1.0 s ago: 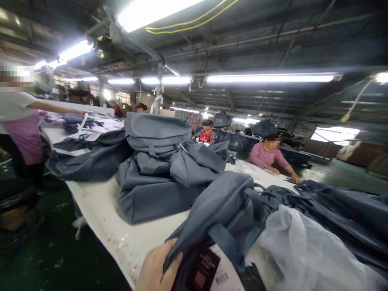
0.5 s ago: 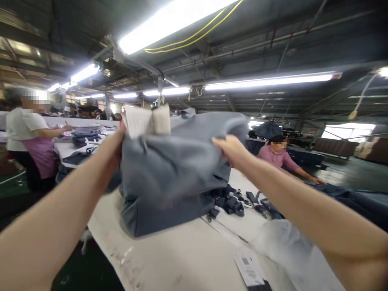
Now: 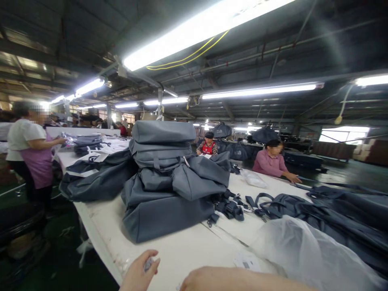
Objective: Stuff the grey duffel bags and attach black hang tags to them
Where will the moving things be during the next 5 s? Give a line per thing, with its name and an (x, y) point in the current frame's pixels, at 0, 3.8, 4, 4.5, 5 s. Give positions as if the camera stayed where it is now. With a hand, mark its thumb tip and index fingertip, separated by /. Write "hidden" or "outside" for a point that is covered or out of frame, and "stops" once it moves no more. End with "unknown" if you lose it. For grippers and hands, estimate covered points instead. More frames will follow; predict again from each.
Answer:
grey duffel bag: hidden (204, 215) (203, 236) (201, 259) (209, 234)
small white wrapper: hidden hidden hidden (248, 220) (239, 217)
left hand: (160, 256)/(159, 254) (192, 214)/(192, 204) (179, 224)/(183, 216) (185, 216)/(186, 203) (187, 199)/(188, 188)

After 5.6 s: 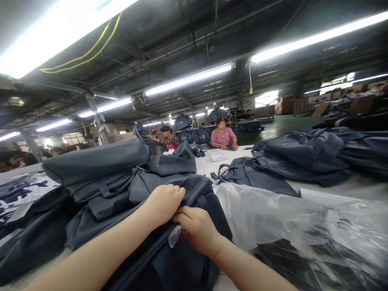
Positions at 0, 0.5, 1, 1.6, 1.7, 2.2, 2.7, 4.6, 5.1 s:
grey duffel bag: (170, 238) (169, 250) (168, 258) (153, 272) (149, 281) (148, 270) (139, 290) hidden hidden
small white wrapper: (175, 236) (173, 244) (174, 248) (173, 249) (172, 243) (172, 239) (172, 260) hidden hidden
left hand: (179, 198)/(179, 198) (176, 204)/(176, 202) (176, 204)/(174, 206) (171, 204)/(171, 201) (164, 209)/(163, 204) outside (107, 274)/(108, 281) unknown
right hand: (180, 221)/(174, 223) (176, 229)/(172, 229) (178, 232)/(172, 231) (180, 232)/(168, 231) (178, 229)/(169, 228) (180, 224)/(171, 223) (182, 267)/(154, 259) (191, 167)/(194, 166) unknown

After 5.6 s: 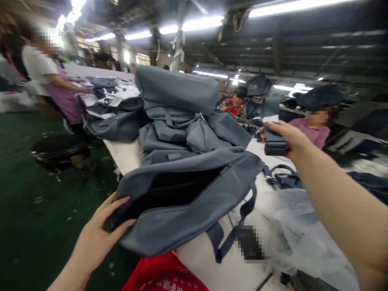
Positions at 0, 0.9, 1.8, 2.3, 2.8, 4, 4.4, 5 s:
grey duffel bag: (188, 198) (197, 199) (194, 206) (193, 204) (196, 208) (186, 203) (188, 204) (194, 202)
folded grey shoulder strap: (275, 141) (138, 217) (114, 230) (114, 227) hidden (151, 213) hidden hidden
left hand: (129, 219)/(125, 201) (122, 233)/(115, 218) (83, 229)/(100, 229) (105, 237)/(107, 244) (107, 243)/(113, 243) (140, 182)/(136, 172) unknown
right hand: (264, 123)/(263, 126) (159, 209)/(154, 214) (116, 232)/(125, 235) (110, 232)/(121, 230) (119, 230)/(119, 231) (192, 228)/(196, 213) (264, 185)/(250, 168) (258, 196)/(253, 166)

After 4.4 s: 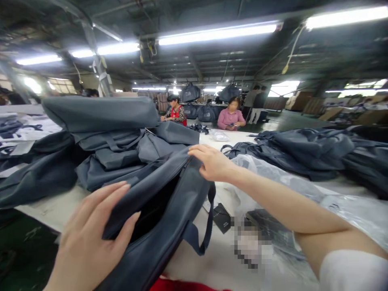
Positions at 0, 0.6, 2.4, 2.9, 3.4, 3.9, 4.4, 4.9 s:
grey duffel bag: (155, 218) (160, 213) (125, 217) (137, 207) (149, 198) stops
black and white hang tag set: (221, 217) (221, 217) (221, 217) (217, 211) (222, 215) (215, 238) (227, 250) (216, 233)
right hand: (200, 168)/(188, 160) (203, 178)/(190, 158) (187, 161)/(192, 142) (219, 215)/(219, 214) (224, 205)/(221, 206) (220, 217)/(216, 219) (221, 233)/(219, 229) (213, 235)/(209, 235)

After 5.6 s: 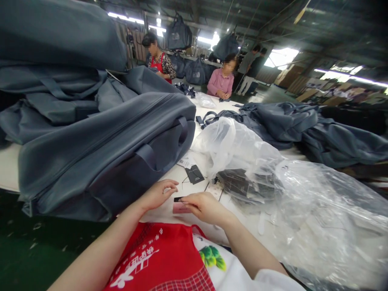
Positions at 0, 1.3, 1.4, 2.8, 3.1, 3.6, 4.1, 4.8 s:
grey duffel bag: (110, 156) (110, 156) (110, 156) (123, 152) (114, 156) (118, 157) (123, 155) (125, 158)
black and white hang tag set: hidden (176, 189) (177, 187) (58, 282) (57, 204) (83, 191) (111, 177) (113, 177)
left hand: (174, 191)/(179, 193) (172, 186)/(170, 186) (172, 186)/(166, 180) (114, 198)/(119, 216) (122, 142)/(127, 154) (128, 148)/(128, 155) (130, 140)/(134, 129) (120, 133)/(126, 139)

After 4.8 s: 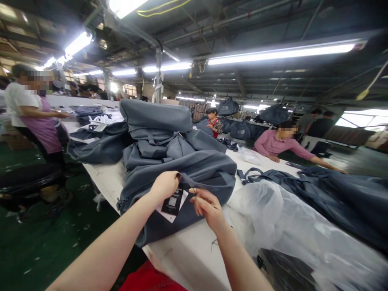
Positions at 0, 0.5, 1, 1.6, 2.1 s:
black and white hang tag set: (172, 203) (182, 195) (186, 207) (194, 195) (184, 204)
left hand: (178, 174)/(179, 178) (175, 173)/(179, 175) (179, 182)/(183, 181) (174, 169)/(176, 175) (176, 170)/(177, 176)
right hand: (196, 199)/(189, 192) (157, 246)/(164, 205) (196, 200)/(189, 194) (196, 195)/(195, 194) (186, 204)/(184, 206)

